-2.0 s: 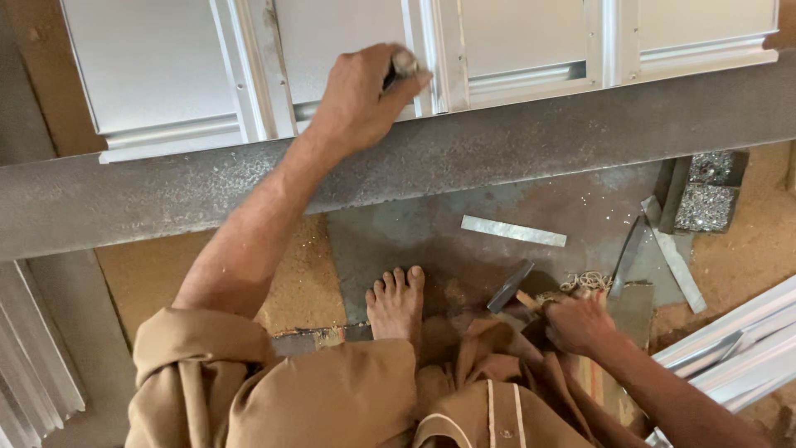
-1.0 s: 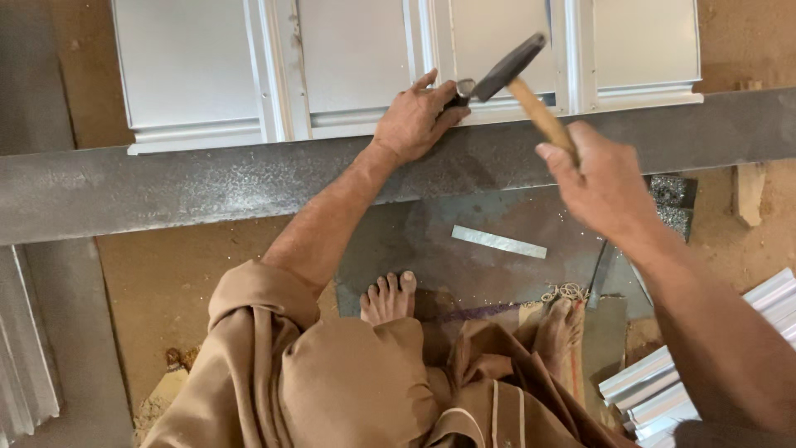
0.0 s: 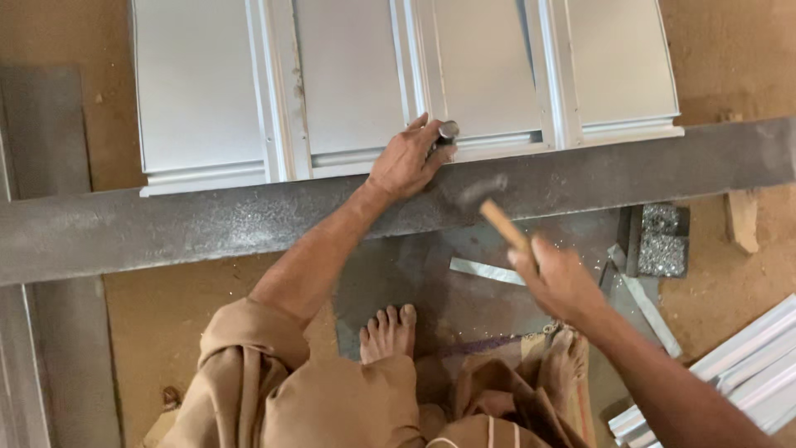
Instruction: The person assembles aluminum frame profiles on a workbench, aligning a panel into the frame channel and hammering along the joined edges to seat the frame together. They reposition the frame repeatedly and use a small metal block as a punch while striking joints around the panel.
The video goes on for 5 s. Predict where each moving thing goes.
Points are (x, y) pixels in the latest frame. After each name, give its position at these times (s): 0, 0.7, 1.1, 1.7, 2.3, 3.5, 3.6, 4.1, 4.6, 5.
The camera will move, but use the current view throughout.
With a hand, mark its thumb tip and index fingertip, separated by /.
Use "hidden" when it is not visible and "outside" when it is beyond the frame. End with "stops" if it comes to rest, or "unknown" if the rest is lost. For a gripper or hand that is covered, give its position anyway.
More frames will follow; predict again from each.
wooden-handled hammer: (510, 233) (516, 344) (516, 344) (516, 344) (564, 314) (583, 192) (576, 209) (520, 207) (512, 140) (564, 124)
small steel punch: (445, 133) (379, 176) (383, 157) (382, 172) (408, 134) (409, 129) (410, 129) (414, 134) (419, 139) (420, 142)
ribbed aluminum framed panel: (404, 77) (407, 125) (388, 119) (400, 120) (394, 92) stops
left hand: (448, 139)/(438, 124) (386, 178)/(369, 166) (392, 164)/(370, 148) (388, 176)/(372, 162) (415, 145)/(407, 133) (415, 144)/(400, 135) (415, 143)/(401, 133) (418, 149)/(405, 138) (420, 149)/(414, 132) (419, 152)/(414, 136)
right hand: (514, 260)/(533, 267) (456, 264)/(450, 264) (431, 177)/(432, 175) (454, 207)/(460, 202) (528, 322)/(538, 316) (603, 187)/(591, 220) (519, 215)/(526, 243) (531, 232)/(540, 245) (531, 174)/(545, 180) (535, 188)/(549, 192)

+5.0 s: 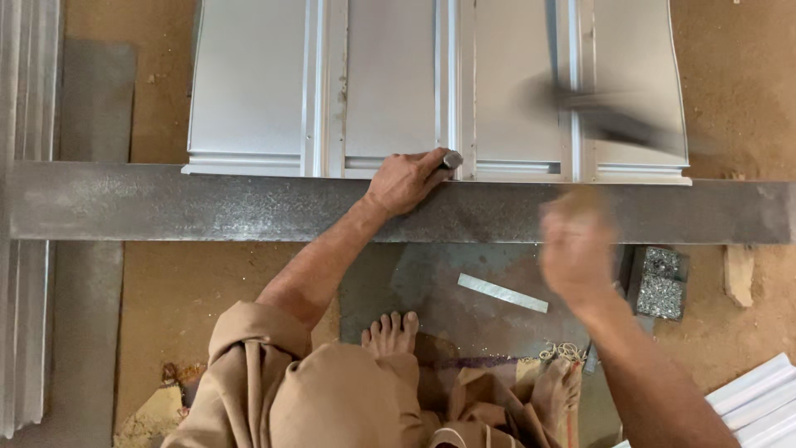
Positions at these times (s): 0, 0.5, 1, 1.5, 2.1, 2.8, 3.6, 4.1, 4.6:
wooden-handled hammer: (591, 162) (502, 194) (509, 374) (526, 384) (526, 384) (526, 384) (670, 214) (539, 167) (518, 220)
small steel punch: (449, 162) (442, 164) (422, 187) (385, 187) (336, 186) (341, 189) (469, 163) (464, 148) (465, 157)
ribbed aluminum framed panel: (435, 85) (435, 85) (487, 108) (515, 122) (507, 143) (506, 147) (532, 131) stops
left hand: (447, 170)/(444, 155) (443, 171)/(436, 154) (423, 185)/(418, 177) (435, 186)/(447, 176) (326, 182)/(337, 174) (330, 193)/(338, 180) (464, 178)/(464, 160) (465, 168)/(464, 155) (467, 170)/(461, 148)
right hand: (555, 216)/(566, 222) (518, 231)/(535, 241) (539, 391)/(541, 390) (501, 333)/(496, 330) (470, 209)/(480, 208) (481, 246)/(492, 243) (611, 249)/(615, 234) (548, 195)/(567, 209) (524, 252)/(539, 257)

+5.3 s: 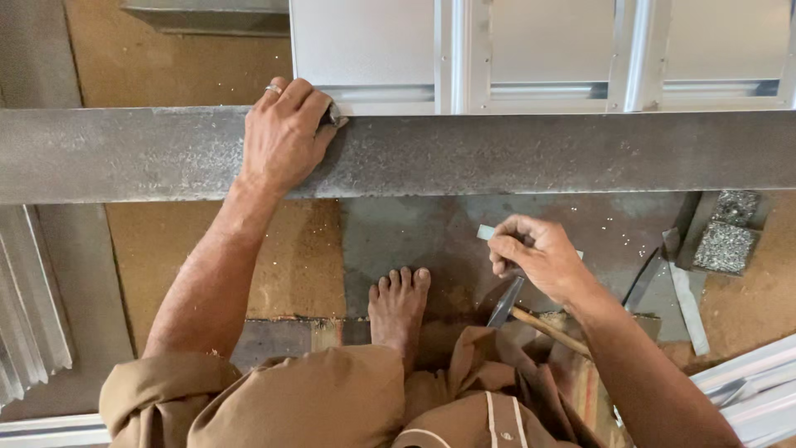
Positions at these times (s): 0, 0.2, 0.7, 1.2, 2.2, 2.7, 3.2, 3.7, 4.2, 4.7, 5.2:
wooden-handled hammer: (550, 331) (550, 331) (550, 331) (550, 331) (791, 134) (766, 92) (744, 55) (724, 22) (599, 52) (510, 131) (547, 334)
small steel punch: (332, 115) (327, 106) (326, 94) (327, 93) (452, 75) (460, 78) (449, 65) (452, 78) (449, 81) (439, 78) (441, 123)
ribbed aluminum framed panel: (560, 55) (520, 54) (470, 46) (482, 50) outside outside outside outside outside outside outside
left hand: (338, 126)/(324, 105) (332, 118)/(317, 96) (317, 111)/(307, 84) (320, 111)/(307, 83) (454, 97)/(440, 76) (475, 94)/(484, 44) (461, 83)/(468, 32) (443, 100)/(442, 78) (443, 101)/(439, 78) (436, 96)/(430, 72) (422, 119)/(429, 109)
right hand: (497, 242)/(495, 244) (472, 207)/(471, 205) (455, 116)/(460, 112) (436, 114)/(463, 118) (646, 214)/(668, 208) unknown

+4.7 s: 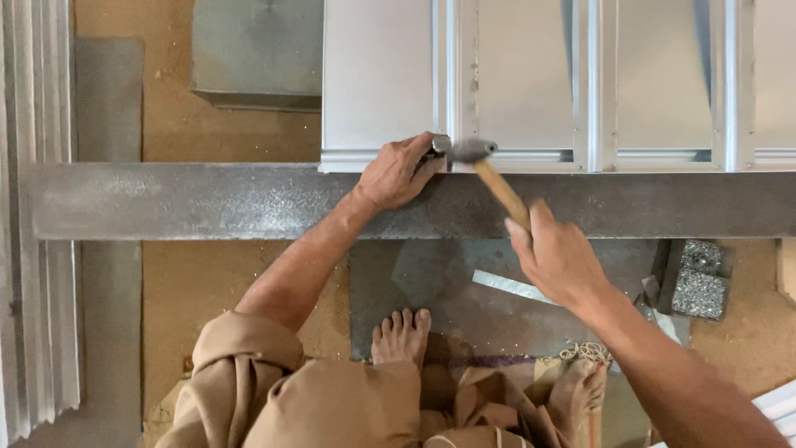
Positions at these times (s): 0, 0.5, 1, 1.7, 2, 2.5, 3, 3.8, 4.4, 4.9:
wooden-handled hammer: (501, 192) (551, 392) (551, 392) (551, 392) (551, 392) (551, 392) (551, 392) (551, 392) (551, 392) (562, 390)
small steel punch: (439, 147) (441, 182) (234, 272) (397, 295) (457, 303) (522, 266) (514, 267) (505, 251) (478, 322) (468, 316)
ribbed aluminum framed panel: (572, 82) (606, 20) (478, 129) (449, 195) (484, 209) (779, 331) (767, 340) (764, 337) (566, 276) (467, 250)
left hand: (437, 161)/(432, 142) (425, 178)/(431, 170) (249, 275)/(244, 268) (438, 278)/(469, 264) (442, 293)/(479, 275) (525, 284)/(569, 243) (507, 286)/(561, 243) (499, 280)/(555, 234) (481, 300)/(512, 286) (453, 300)/(486, 285)
right hand: (513, 234)/(534, 238) (612, 269)/(597, 293) (523, 289)/(518, 301) (584, 364)/(571, 358) (550, 356)/(538, 355) (573, 207)/(567, 191) (562, 194)/(564, 180) (613, 205)/(610, 211) (596, 299)/(600, 270) (580, 414)/(590, 401)

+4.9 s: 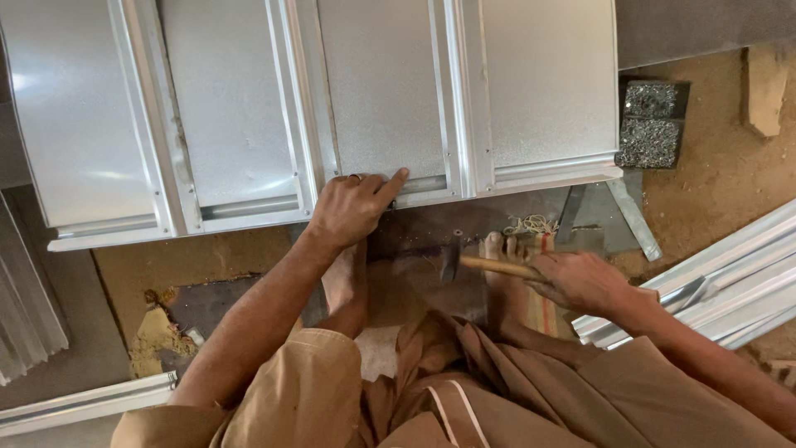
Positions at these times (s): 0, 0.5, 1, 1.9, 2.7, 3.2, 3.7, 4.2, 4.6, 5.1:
wooden-handled hammer: (522, 270) (561, 86) (554, 73) outside (564, 121) (506, 283) (506, 283) (506, 283) (506, 283) (525, 206)
small steel punch: (391, 204) (394, 128) (398, 35) (441, 21) (442, 13) (437, 89) (432, 171) outside hidden hidden
ribbed aluminum framed panel: (317, 109) (317, 102) (308, 64) (308, 64) (308, 64) (304, 77) (334, 81) (297, 9) (306, 93) (306, 107)
left hand: (373, 191)/(402, 168) (380, 186)/(404, 163) (424, 39)/(420, 41) (453, 23)/(450, 16) (457, 14)/(450, 13) (410, 179)/(439, 152) (406, 170)/(458, 124) (442, 50)/outside (425, 179)/(462, 144) (426, 186)/(443, 161)
right hand: (529, 285)/(542, 273) (570, 128)/(580, 121) (563, 111)/(573, 110) (672, 94)/(655, 92) (574, 170)/(587, 178) (517, 243)/(504, 239) (503, 197)/(504, 198) (454, 38)/(459, 31) (505, 270)/(530, 264) (550, 229)/(563, 229)

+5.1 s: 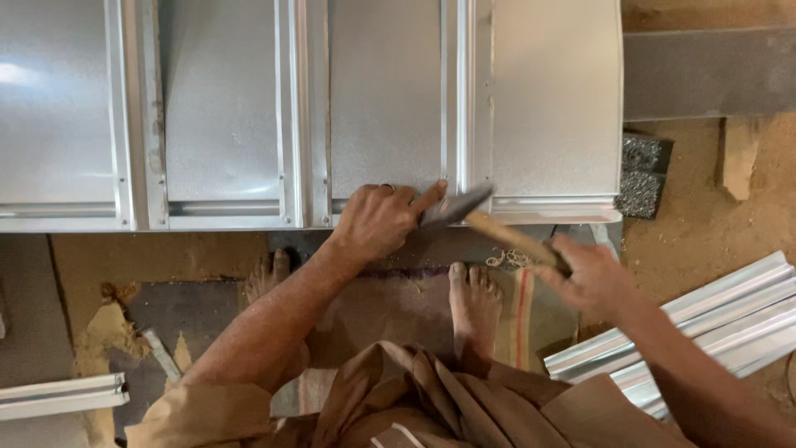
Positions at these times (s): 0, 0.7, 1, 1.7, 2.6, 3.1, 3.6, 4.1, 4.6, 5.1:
wooden-handled hammer: (512, 238) (503, 114) (504, 111) (568, 77) (495, 142) (489, 332) stops
small steel punch: hidden hidden hidden (433, 63) (394, 51) (279, 217) (310, 199) (319, 217) (208, 149) (280, 173)
ribbed aluminum framed panel: (305, 112) (311, 106) (309, 109) (303, 96) (303, 96) (309, 72) (326, 61) (326, 100) (257, 78) (227, 91)
left hand: (416, 206)/(436, 184) (411, 206)/(439, 186) (408, 206)/(436, 186) (441, 71)/(435, 59) (405, 57)/(402, 47) (273, 223)/(265, 205) (287, 192)/(315, 169) (295, 202)/(320, 182) (134, 124)/(166, 94) (220, 149)/(239, 137)
right hand: (534, 264)/(546, 265) (525, 156)/(535, 150) (523, 150)/(536, 149) (583, 139)/(587, 145) (507, 187)/(525, 194) (509, 318)/(508, 314) (631, 343)/(606, 336) (416, 310)/(419, 307) (389, 112)/(386, 111) (394, 103)/(402, 94)

